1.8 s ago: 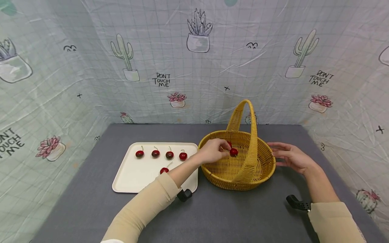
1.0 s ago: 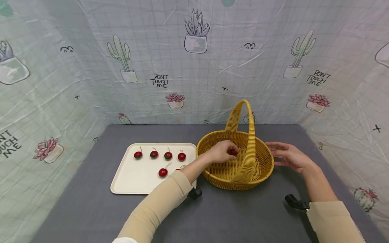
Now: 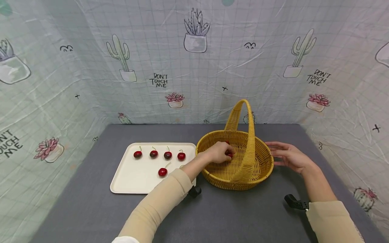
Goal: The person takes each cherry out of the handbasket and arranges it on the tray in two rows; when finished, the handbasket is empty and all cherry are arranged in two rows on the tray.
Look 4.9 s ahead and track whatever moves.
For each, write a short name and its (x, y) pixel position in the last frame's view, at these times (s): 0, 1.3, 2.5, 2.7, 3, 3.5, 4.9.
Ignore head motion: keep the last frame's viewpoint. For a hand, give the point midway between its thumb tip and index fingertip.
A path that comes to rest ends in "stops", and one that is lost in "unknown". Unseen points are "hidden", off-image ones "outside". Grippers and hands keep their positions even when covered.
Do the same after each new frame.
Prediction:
red cherry with stem: (230, 155) (223, 150) (195, 141) (191, 142) (184, 143) (170, 143) (149, 167)
left hand: (232, 157) (226, 151) (198, 141) (194, 142) (187, 144) (172, 144) (149, 170)

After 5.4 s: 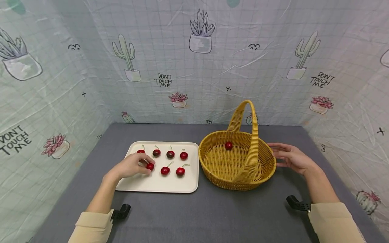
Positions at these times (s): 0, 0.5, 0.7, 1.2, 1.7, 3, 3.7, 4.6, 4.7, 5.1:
left hand: (150, 170) (150, 171) (150, 171) (150, 170) (150, 170) (178, 146) (199, 143) (221, 143) (222, 143) (226, 143)

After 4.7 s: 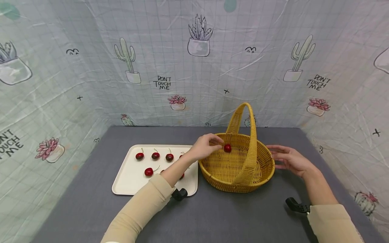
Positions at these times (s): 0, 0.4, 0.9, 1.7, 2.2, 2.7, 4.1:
left hand: (221, 145) (225, 145) (227, 147) (229, 149) (229, 152) (229, 156) (228, 156)

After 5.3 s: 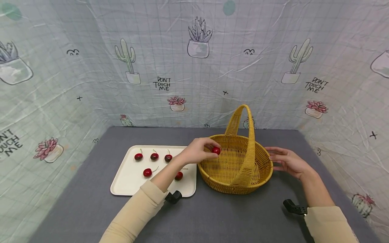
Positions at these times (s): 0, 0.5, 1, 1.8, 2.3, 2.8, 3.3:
red cherry with stem: (216, 151) (206, 151) (195, 152) (163, 154) (145, 158) (137, 163) (133, 168)
left hand: (218, 153) (207, 153) (196, 153) (163, 155) (146, 160) (137, 165) (134, 170)

